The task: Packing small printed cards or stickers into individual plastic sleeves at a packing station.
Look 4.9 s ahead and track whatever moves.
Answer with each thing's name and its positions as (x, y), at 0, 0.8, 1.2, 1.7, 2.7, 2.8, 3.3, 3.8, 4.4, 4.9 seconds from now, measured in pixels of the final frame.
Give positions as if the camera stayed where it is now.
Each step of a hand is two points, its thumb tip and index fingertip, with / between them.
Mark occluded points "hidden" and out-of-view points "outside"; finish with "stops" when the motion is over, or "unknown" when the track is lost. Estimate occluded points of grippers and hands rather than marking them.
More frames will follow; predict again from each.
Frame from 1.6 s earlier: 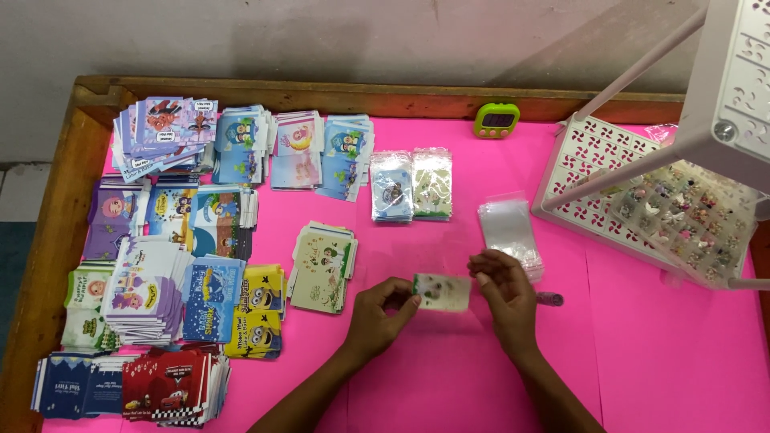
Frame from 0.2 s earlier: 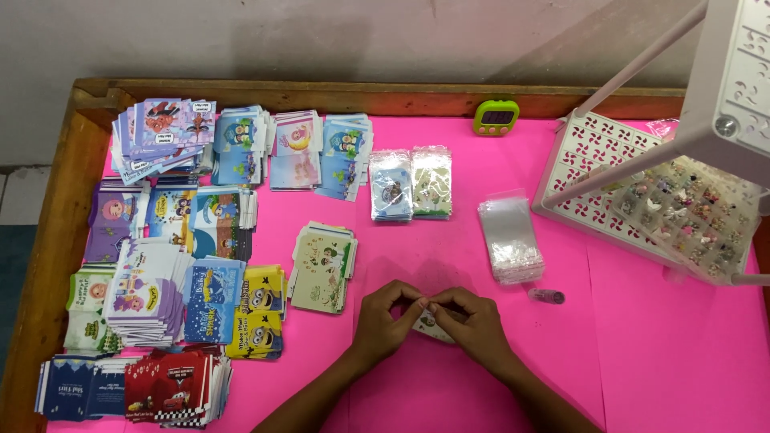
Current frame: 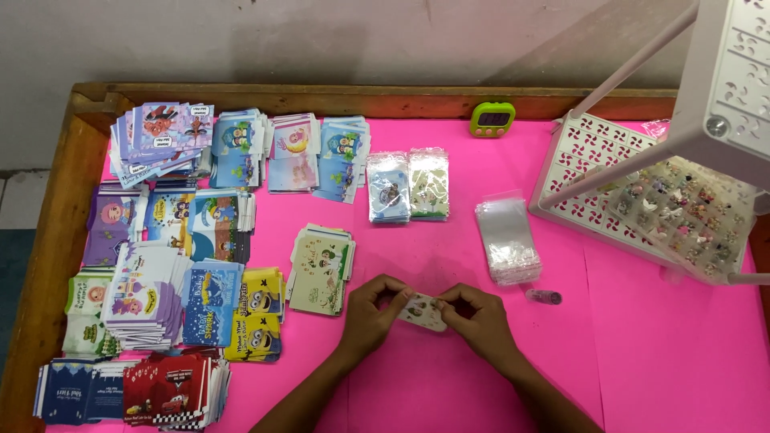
folded cream illustrated card: (425, 313) (424, 298) (428, 273) (440, 277) (436, 278) (437, 279) (434, 288) (428, 295) (434, 294) (432, 303)
clear plastic sleeve: hidden hidden hidden hidden (397, 261) (397, 261) (393, 257) (388, 265) (397, 276) (414, 285)
left hand: (411, 294)/(410, 295) (406, 285)/(404, 283) (411, 293)/(411, 272) (421, 300)/(426, 276) (403, 290)/(403, 272) (406, 293)/(400, 273) (398, 286)/(392, 279) (403, 285)/(407, 270) (401, 282)/(403, 265) (414, 297)/(415, 277)
right hand: (441, 306)/(437, 305) (436, 298)/(447, 267) (462, 279)/(485, 245) (465, 271)/(497, 245) (437, 296)/(447, 260) (441, 299)/(443, 270) (428, 305)/(440, 271) (439, 300)/(441, 270) (444, 296)/(444, 287) (437, 302)/(436, 292)

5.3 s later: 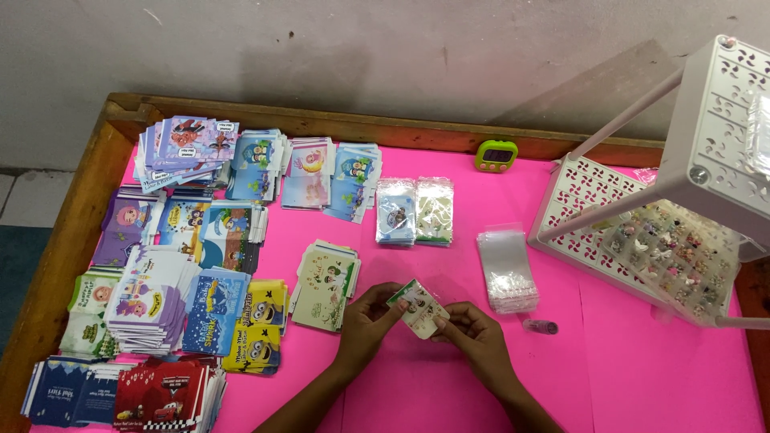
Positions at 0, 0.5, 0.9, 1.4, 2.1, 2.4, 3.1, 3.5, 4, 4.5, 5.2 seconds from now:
folded cream illustrated card: (419, 309) (420, 311) (426, 306) (425, 305) (427, 301) (429, 301) (413, 294) (429, 309) (427, 305) (432, 304) (427, 294)
clear plastic sleeve: (421, 304) (428, 305) (434, 306) (435, 308) (439, 308) (442, 307) (416, 285) (430, 299) (429, 296) (434, 292) (428, 283)
left hand: (405, 306)/(404, 291) (425, 330)/(419, 308) (415, 316)/(411, 318) (414, 317)/(405, 315) (408, 312)/(408, 311) (406, 310)/(405, 300) (414, 317)/(404, 307) (413, 315)/(416, 308) (411, 312)/(411, 306) (416, 318)/(414, 301) (413, 313)/(412, 296)
right hand: (439, 325)/(438, 316) (440, 325)/(437, 311) (446, 322)/(446, 315) (444, 323)/(445, 307) (449, 328)/(447, 312) (445, 319)/(453, 323) (456, 309)/(441, 300) (443, 321)/(440, 318) (441, 319)/(437, 315) (444, 318)/(440, 313) (439, 319)/(441, 310)

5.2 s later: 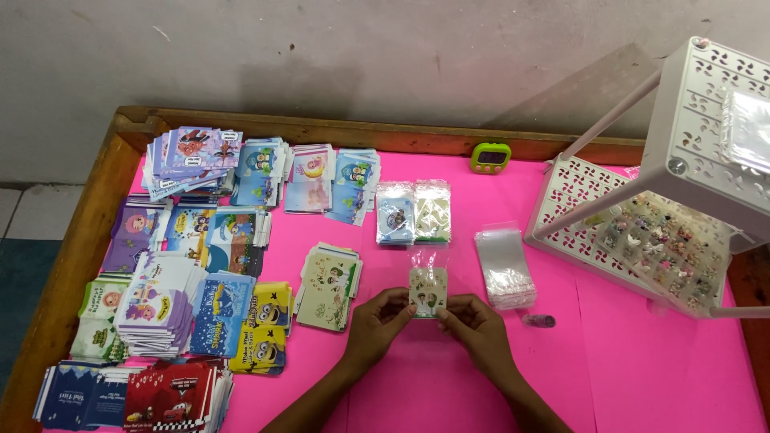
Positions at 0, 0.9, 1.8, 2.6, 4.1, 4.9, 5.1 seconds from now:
folded cream illustrated card: (427, 292) (433, 217) stops
clear plastic sleeve: (428, 281) (432, 209) stops
tabbed cream card with white back: (327, 289) (327, 289) (327, 289) (327, 289) (333, 271) (336, 279) (334, 279)
left hand: (414, 311)/(413, 295) (419, 319)/(419, 294) (421, 318)/(420, 294) (420, 318)/(421, 295) (367, 282)/(338, 264) (365, 287)/(350, 280) (361, 288)/(351, 281)
right hand: (440, 316)/(442, 308) (438, 242)/(451, 221) (428, 236)/(424, 225) (430, 244)/(424, 232) (422, 326)/(422, 297) stops

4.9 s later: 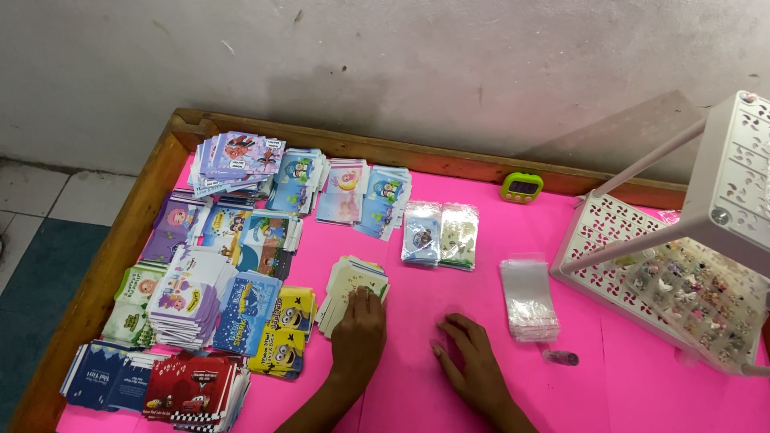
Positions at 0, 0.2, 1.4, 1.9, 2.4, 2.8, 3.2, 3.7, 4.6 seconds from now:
tabbed cream card with white back: (357, 292) (356, 292) (435, 320) (437, 322) stops
small purple glue applicator: (561, 357) (561, 357) (561, 357) (561, 357) (561, 357) (561, 357) (548, 365) (484, 370) (476, 345)
left hand: (385, 303)/(371, 295) (381, 304)/(373, 296) (448, 352)/(447, 326) (440, 349)/(449, 327) (442, 353)/(452, 330) (445, 351)/(452, 333) (436, 347)/(441, 328) (443, 348)/(445, 332) (429, 344)/(449, 337)
right hand: (437, 350)/(439, 322) (436, 350)/(439, 323) (461, 335)/(471, 337) (462, 337)/(457, 328) (465, 339)/(456, 327) (533, 358)/(572, 359) (534, 369)/(550, 363) (475, 371)/(481, 356) (467, 346)/(472, 334)

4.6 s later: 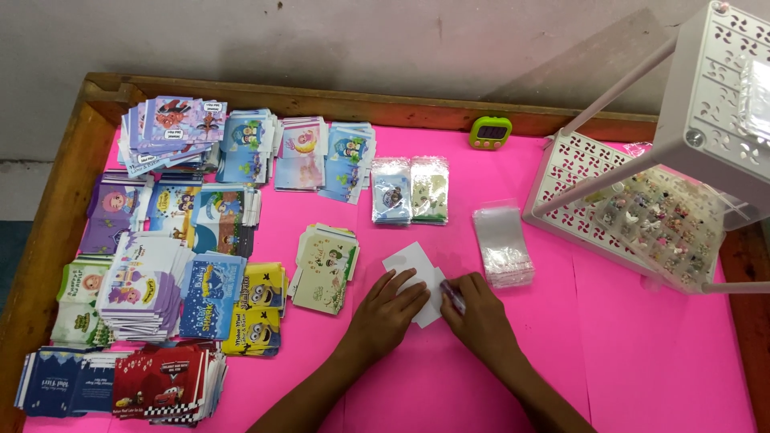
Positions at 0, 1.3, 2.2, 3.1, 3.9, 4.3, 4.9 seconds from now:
small purple glue applicator: (454, 297) (431, 341) (453, 296) (458, 306) (435, 343) (449, 289) (446, 284)
left hand: (407, 302)/(425, 293) (413, 303)/(420, 290) (410, 301)/(422, 291) (409, 302)/(420, 292) (416, 303)/(415, 276) (417, 302)/(418, 277) (416, 302)/(422, 281)
right hand: (445, 299)/(449, 287) (422, 341)/(424, 331) (446, 296)/(450, 287) (449, 306)/(453, 296) (422, 344)/(425, 331) (442, 290)/(447, 281) (437, 285)/(441, 273)

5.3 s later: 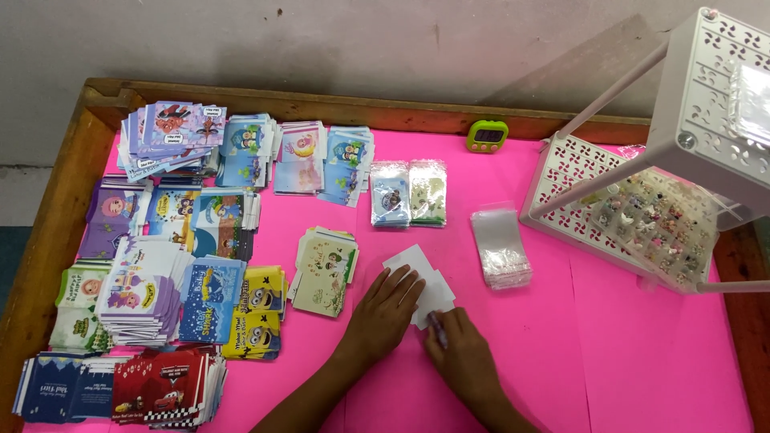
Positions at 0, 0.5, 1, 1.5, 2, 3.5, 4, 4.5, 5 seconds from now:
small purple glue applicator: (438, 331) (448, 326) (444, 289) (441, 283) (435, 340) (452, 301) (456, 319) (458, 340) (577, 296)
left hand: (412, 302)/(422, 283) (410, 301)/(423, 285) (406, 304)/(422, 290) (409, 305)/(422, 291) (408, 307)/(420, 293) (411, 307)/(422, 292) (410, 308)/(422, 294) (403, 308)/(424, 293) (430, 350)/(430, 301)
right hand: (431, 329)/(434, 318) (438, 328)/(444, 315) (435, 289)/(441, 280) (434, 284)/(438, 273) (427, 340)/(430, 330) (442, 304)/(447, 295) (443, 320)/(452, 314) (442, 342)/(440, 329) (568, 299)/(580, 285)

